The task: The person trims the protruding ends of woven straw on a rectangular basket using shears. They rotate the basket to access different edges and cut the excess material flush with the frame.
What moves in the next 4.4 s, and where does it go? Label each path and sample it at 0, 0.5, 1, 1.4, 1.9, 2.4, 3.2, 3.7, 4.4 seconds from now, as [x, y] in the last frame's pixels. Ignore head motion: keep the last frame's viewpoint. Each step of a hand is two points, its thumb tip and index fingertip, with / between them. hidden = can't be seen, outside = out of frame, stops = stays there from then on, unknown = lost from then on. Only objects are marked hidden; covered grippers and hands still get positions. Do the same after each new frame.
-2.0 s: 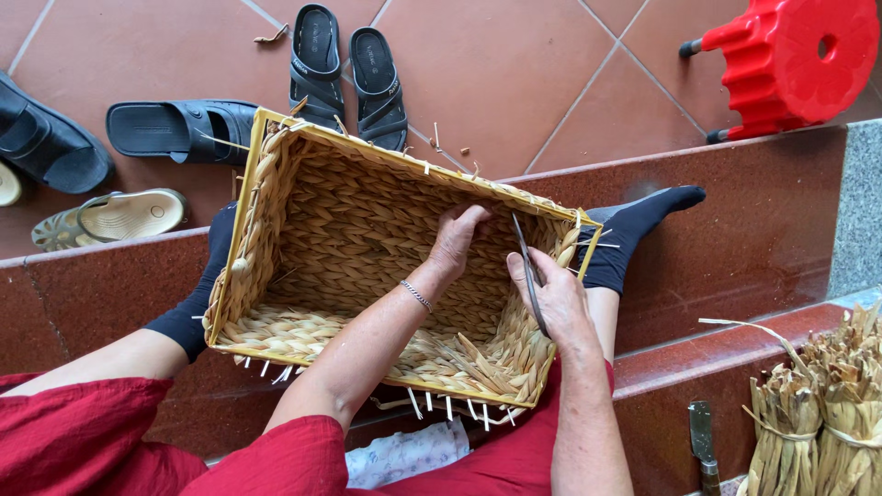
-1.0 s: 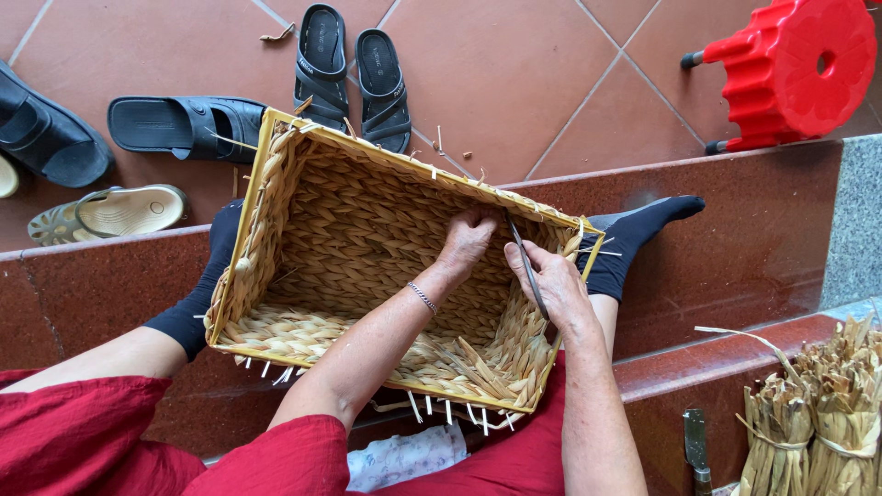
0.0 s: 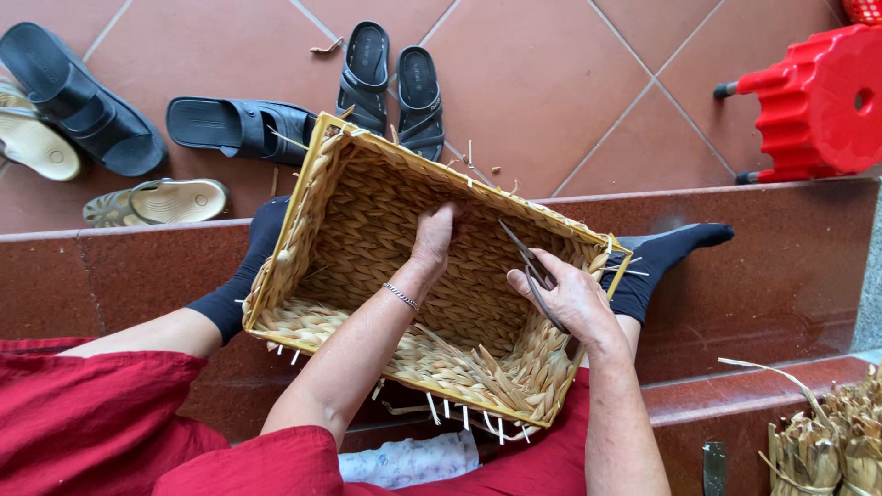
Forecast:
metal shears: [532, 269] [501, 245] [523, 242] [526, 246] [517, 228] [529, 220] [583, 353] [535, 268] [446, 160]
left hand: [459, 207]/[468, 206] [454, 201]/[458, 201] [453, 206]/[457, 200] [475, 195]/[476, 194] [469, 193]/[473, 195] [479, 191]/[482, 189] [503, 152]/[499, 141] [403, 165]/[403, 165] [388, 115]/[390, 120]
right hand: [510, 278]/[531, 252] [477, 244]/[498, 228] [500, 237]/[519, 223] [501, 237]/[525, 229] [489, 220]/[517, 212] [510, 208]/[537, 216] [576, 367]/[566, 345] [525, 282]/[519, 256] [428, 161]/[440, 154]

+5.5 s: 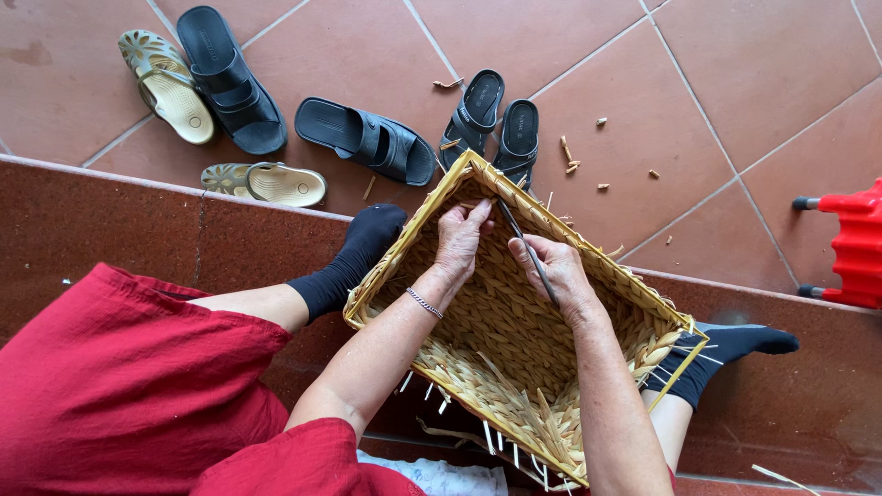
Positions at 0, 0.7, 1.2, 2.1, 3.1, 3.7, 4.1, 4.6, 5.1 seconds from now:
metal shears: [526, 249] [543, 276] [539, 270] [514, 244] [513, 246] [621, 438] outside outside outside
left hand: [486, 202]/[488, 207] [488, 202]/[489, 200] [480, 205]/[488, 208] [481, 207]/[484, 207] [486, 221]/[489, 219] [539, 290]/[546, 294] [631, 391]/[632, 360] [398, 392]/[403, 386] [479, 472]/[478, 465]
right hand: [513, 241]/[511, 244] [530, 282]/[537, 267] [525, 273]/[528, 261] [496, 242]/[501, 234] [497, 241]/[504, 239] [613, 447]/[602, 420] outside outside outside

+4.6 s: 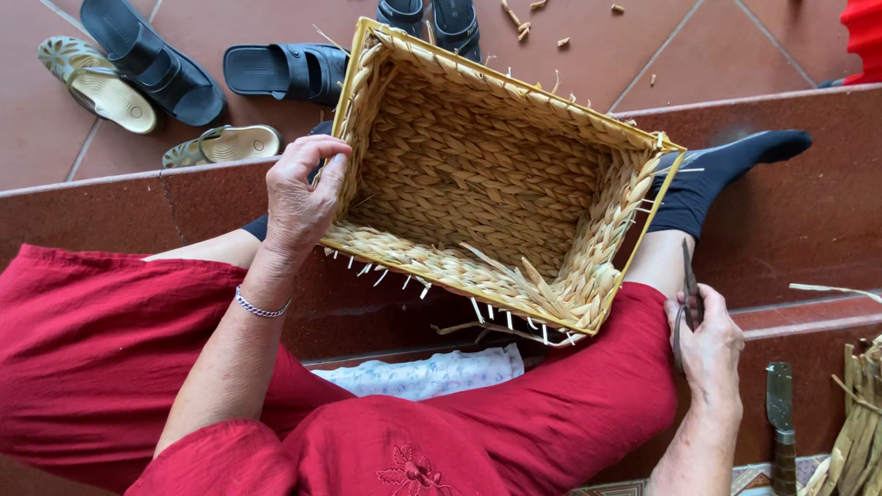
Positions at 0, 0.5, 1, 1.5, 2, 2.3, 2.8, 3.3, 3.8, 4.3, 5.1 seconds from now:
metal shears: [689, 303] [649, 321] [538, 284] [523, 267] [509, 265] [505, 263] [506, 260] [476, 226] [467, 224] [490, 224] [478, 220]
left hand: [342, 155]/[343, 148] [469, 256]/[470, 255] [485, 260]/[490, 259] [477, 247]/[477, 245] [473, 244]/[478, 243] [473, 243]/[476, 242] [481, 205]/[477, 211] [428, 214]/[429, 217] [437, 214]/[436, 214] stops
right hand: [669, 302]/[692, 285] [614, 324]/[638, 275] [527, 309]/[535, 261] [506, 285]/[517, 247] [490, 285]/[500, 241] [488, 275]/[505, 250] [494, 273]/[498, 245] [461, 234]/[470, 214] [452, 227]/[456, 218] [477, 232]/[490, 210] [457, 227]/[465, 210]

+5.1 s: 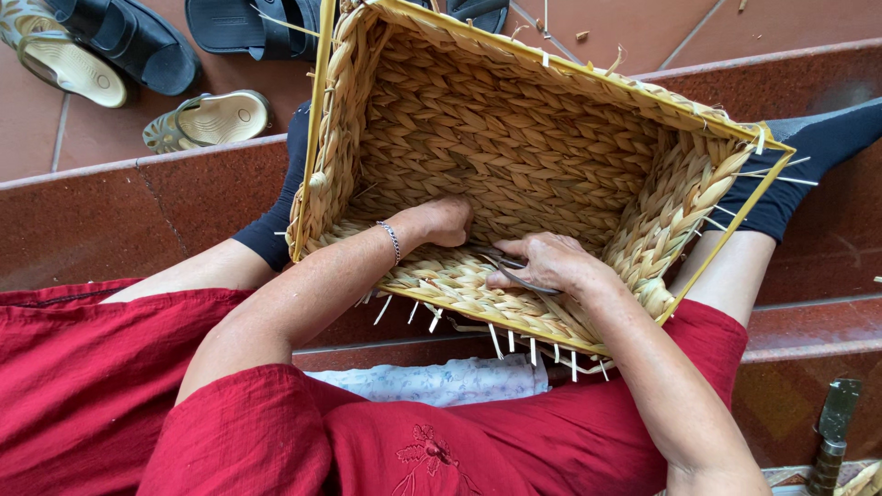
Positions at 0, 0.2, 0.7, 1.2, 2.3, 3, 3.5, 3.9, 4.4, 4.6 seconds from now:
metal shears: [510, 270] [507, 267] [517, 265] [721, 446] [669, 442] [684, 454] [662, 438] [652, 432] [656, 424] [641, 417]
bunch of straw trimmings: hidden hidden hidden hidden hidden hidden [595, 345] [597, 342] [576, 281] [588, 299]
left hand: [458, 235]/[457, 235] [458, 233]/[457, 233] [466, 189]/[466, 196] [598, 354]/[605, 336] [613, 364]/[605, 353] [596, 330]/[584, 322] [592, 358]/[595, 343] [596, 352]/[597, 338] [570, 298]/[562, 284] [582, 327]/[577, 308]
right hand: [485, 289]/[495, 249] [476, 284]/[490, 245] [499, 287]/[515, 240] [686, 486]/[730, 407] [648, 466]/[680, 409] [661, 481]/[687, 423] [640, 474]/[672, 405] [635, 460]/[666, 406] [634, 461]/[661, 392] [619, 451]/[653, 391]

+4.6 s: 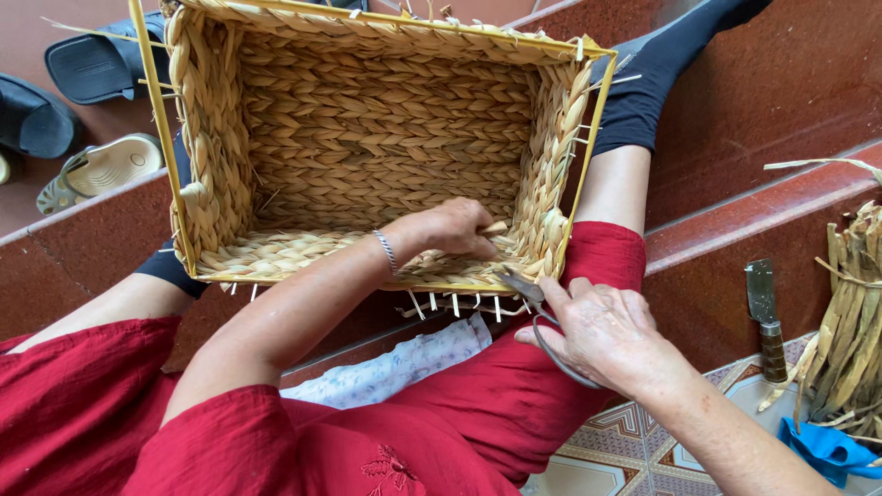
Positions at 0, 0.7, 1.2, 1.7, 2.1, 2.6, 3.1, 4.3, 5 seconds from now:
metal shears: [539, 303] [496, 284] [497, 282] [514, 270] [497, 264] [480, 256] [513, 231] [492, 241] [496, 254]
bunch of straw trimmings: [492, 229] [488, 223] [484, 219] [455, 184] [477, 221] [490, 218] [481, 193] hidden [512, 228]
left hand: [492, 254]/[487, 241] [475, 239]/[474, 232] [474, 235]/[474, 227] [442, 201]/[444, 202] [465, 229]/[458, 224] [464, 225]/[467, 218] [458, 204]/[457, 205] [487, 225]/[489, 222] [493, 229]/[493, 227]
right hand: [524, 335]/[546, 280] [479, 303]/[513, 271] [483, 300]/[509, 265] [501, 296]/[504, 235] [479, 298]/[494, 237] [460, 286]/[490, 245] [501, 278]/[504, 208] [477, 290]/[508, 236] [480, 292]/[519, 260]

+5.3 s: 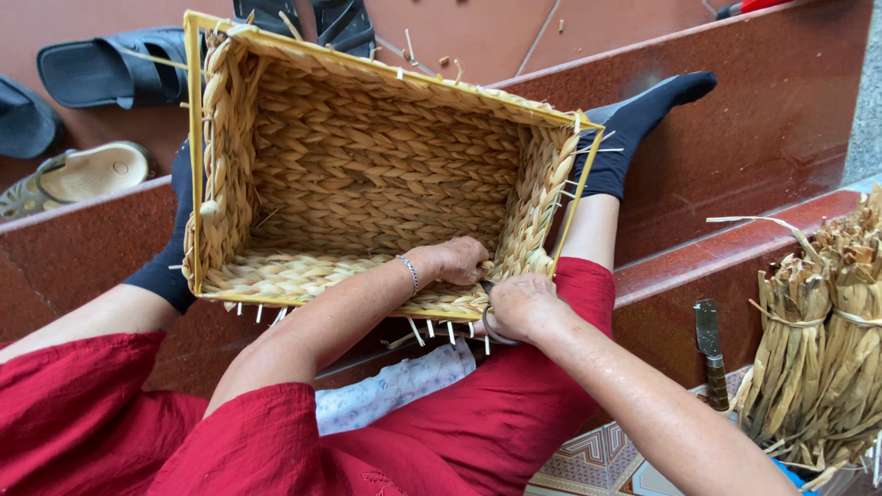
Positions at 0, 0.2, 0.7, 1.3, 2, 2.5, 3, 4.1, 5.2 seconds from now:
rectangular woven straw basket: [383, 172] [383, 172] [383, 172] [383, 172] [419, 171] [643, 254] outside outside outside
metal shears: [492, 302] [489, 302] [543, 335] [665, 325] [607, 321] outside outside outside outside
bunch of straw trimmings: [485, 265] [476, 239] [477, 24] [410, 29] stops
left hand: [486, 273]/[480, 270] [481, 250]/[472, 250] [522, 76]/[519, 70] [504, 111]/[510, 69] [235, 289]/[200, 260] outside/[274, 451] outside outside outside
right hand: [473, 332]/[510, 304] [471, 338]/[505, 300] [526, 354]/[539, 300] [642, 324]/[637, 305] [582, 311]/[595, 293] outside outside outside outside

